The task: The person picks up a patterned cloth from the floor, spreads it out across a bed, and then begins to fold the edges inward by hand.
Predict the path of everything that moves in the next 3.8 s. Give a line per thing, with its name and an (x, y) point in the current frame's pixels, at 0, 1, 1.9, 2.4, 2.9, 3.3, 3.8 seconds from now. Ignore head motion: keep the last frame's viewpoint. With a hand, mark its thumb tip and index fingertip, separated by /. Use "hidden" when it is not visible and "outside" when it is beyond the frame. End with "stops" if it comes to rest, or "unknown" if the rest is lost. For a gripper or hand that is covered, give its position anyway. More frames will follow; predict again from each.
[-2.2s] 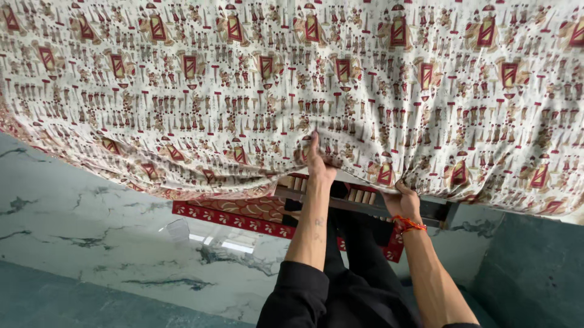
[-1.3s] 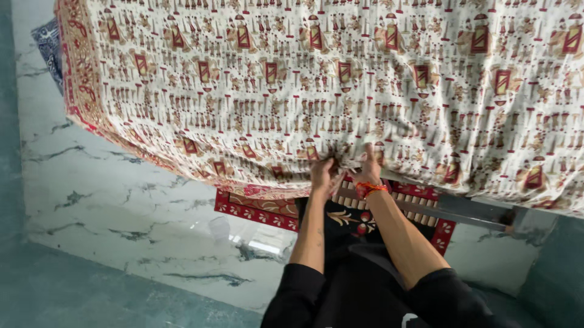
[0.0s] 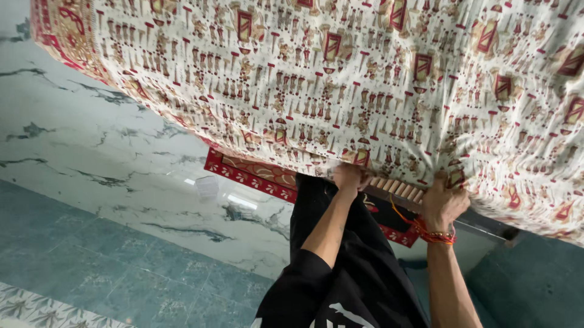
cream and red patterned bedsheet: (338, 91) (351, 89) (281, 48) (276, 46) (274, 42) (242, 34) (227, 11)
left hand: (367, 173)/(365, 171) (261, 114)/(265, 113) (266, 117)/(281, 118) (206, 63)/(219, 60) (212, 115)/(204, 105) (197, 109)/(199, 110) (178, 16)/(196, 17)
right hand: (442, 173)/(442, 187) (398, 169)/(398, 162) (315, 113)/(302, 106) (316, 124)/(307, 117) (288, 131)/(272, 124) (224, 76)/(215, 72) (234, 92)/(234, 75)

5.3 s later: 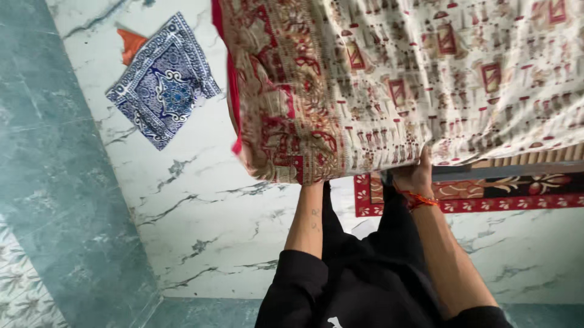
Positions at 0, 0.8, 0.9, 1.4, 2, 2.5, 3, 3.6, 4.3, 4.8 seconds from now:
cream and red patterned bedsheet: (392, 82) (379, 95) (385, 102) (369, 85) (360, 68) (344, 42) (358, 21) (346, 20) (358, 9) outside
left hand: (303, 133)/(316, 123) (306, 125)/(317, 118) (300, 120)/(309, 113) (290, 153)/(286, 141) (284, 158)/(284, 148) (262, 77)/(262, 82) (289, 37)/(289, 43) (266, 58)/(264, 60) outside outside
right hand: (426, 145)/(404, 138) (352, 165)/(345, 140) (351, 160)/(342, 145) (311, 158)/(309, 150) (302, 161)/(303, 163) (277, 156)/(269, 152) (298, 113)/(283, 101) (283, 129)/(276, 129) outside (268, 2)/(267, 2)

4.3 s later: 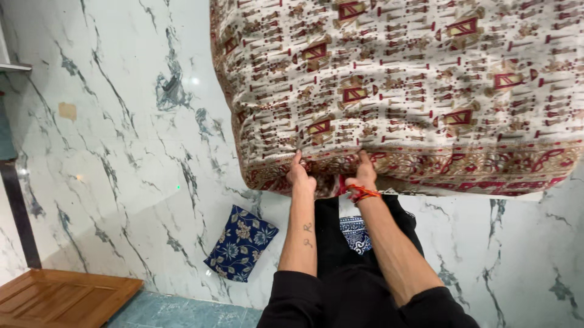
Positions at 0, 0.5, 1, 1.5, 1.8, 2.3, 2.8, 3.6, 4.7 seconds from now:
cream and red patterned bedsheet: (397, 91) (378, 97) (369, 101) (368, 96) (360, 94) (366, 94) (369, 92) (321, 75) (309, 25)
left hand: (298, 148)/(301, 156) (302, 159)/(302, 158) (280, 177)/(289, 170) (284, 123)/(300, 121) (251, 131)/(265, 134) (275, 161)/(279, 162) (272, 165)/(240, 161) (246, 143)/(252, 136) (240, 49)/(248, 64)
right hand: (360, 146)/(352, 153) (371, 164)/(368, 164) (316, 150)/(305, 149) (351, 168)/(335, 156) (325, 163)/(317, 156) (307, 174)/(304, 174) (303, 184)/(297, 188) (275, 162)/(272, 145) (260, 158)/(261, 167)

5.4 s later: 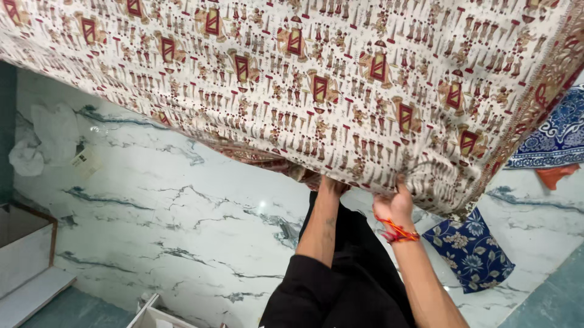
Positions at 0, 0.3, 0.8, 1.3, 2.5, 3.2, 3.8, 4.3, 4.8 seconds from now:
cream and red patterned bedsheet: (328, 82) (335, 87) (340, 100) (355, 99) (253, 54) (256, 56) (230, 42) (167, 16) (194, 47)
left hand: (339, 152)/(348, 149) (297, 149)/(303, 145) (330, 160)/(335, 158) (306, 131)/(313, 128) (267, 135)/(274, 129) (220, 86)/(231, 83) (157, 96)/(174, 89) (194, 87)/(206, 83) (136, 64)/(147, 63)
right hand: (402, 175)/(393, 166) (400, 170)/(392, 158) (386, 173)/(381, 167) (390, 175)/(385, 170) (315, 131)/(306, 127) (308, 138)/(310, 132) (253, 134)/(240, 136) (231, 112)/(230, 103) (238, 119)/(237, 118)

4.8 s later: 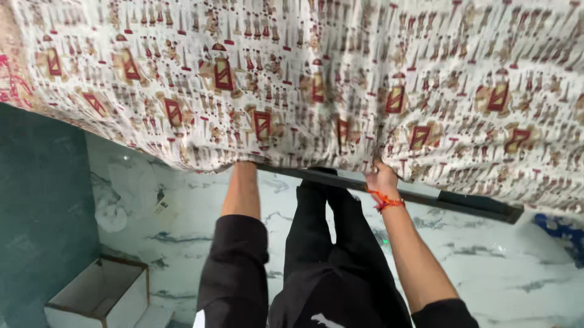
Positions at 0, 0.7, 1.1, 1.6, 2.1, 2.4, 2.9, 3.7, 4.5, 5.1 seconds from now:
cream and red patterned bedsheet: (315, 89) (311, 65) (270, 26) (233, 40) (192, 46) (183, 42) (221, 47) (224, 53) (196, 22) (146, 23)
left hand: (256, 120)/(265, 115) (233, 144)/(236, 143) (225, 142)/(238, 137) (245, 127)/(251, 123) (178, 77)/(198, 72) (175, 100)/(192, 94) (168, 91)/(175, 85) (172, 93)/(173, 85) (86, 91)/(98, 93) (5, 68)/(11, 71)
right hand: (373, 154)/(368, 153) (322, 158)/(305, 164) (288, 113)/(276, 109) (294, 116)/(285, 113) (257, 119)/(251, 105) (256, 103)/(249, 81) (261, 122)/(258, 109) (268, 120)/(263, 115) (169, 103)/(167, 112) (157, 96)/(170, 101)

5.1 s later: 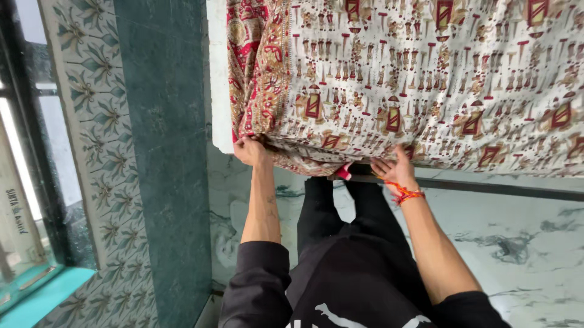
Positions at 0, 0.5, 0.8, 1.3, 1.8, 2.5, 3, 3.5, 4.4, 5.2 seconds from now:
cream and red patterned bedsheet: (401, 84) (416, 85) (422, 77) (399, 87) (391, 87) (381, 85) (397, 104) (383, 102) (361, 83) (358, 42)
left hand: (248, 137)/(251, 138) (354, 149)/(359, 143) (338, 124)/(346, 118) (225, 136)/(241, 119) (292, 132)/(300, 126) (286, 110)/(307, 114) (289, 90)/(295, 115) (274, 103)/(288, 112) (276, 115)/(278, 113) (258, 121)/(263, 123)
right hand: (398, 146)/(390, 147) (405, 142)/(391, 139) (427, 152)/(414, 139) (389, 150)/(384, 148) (346, 145)/(327, 142) (351, 147)/(342, 134) (393, 169)/(387, 146) (358, 165)/(352, 151) (306, 147)/(303, 137) (273, 165)/(268, 157)

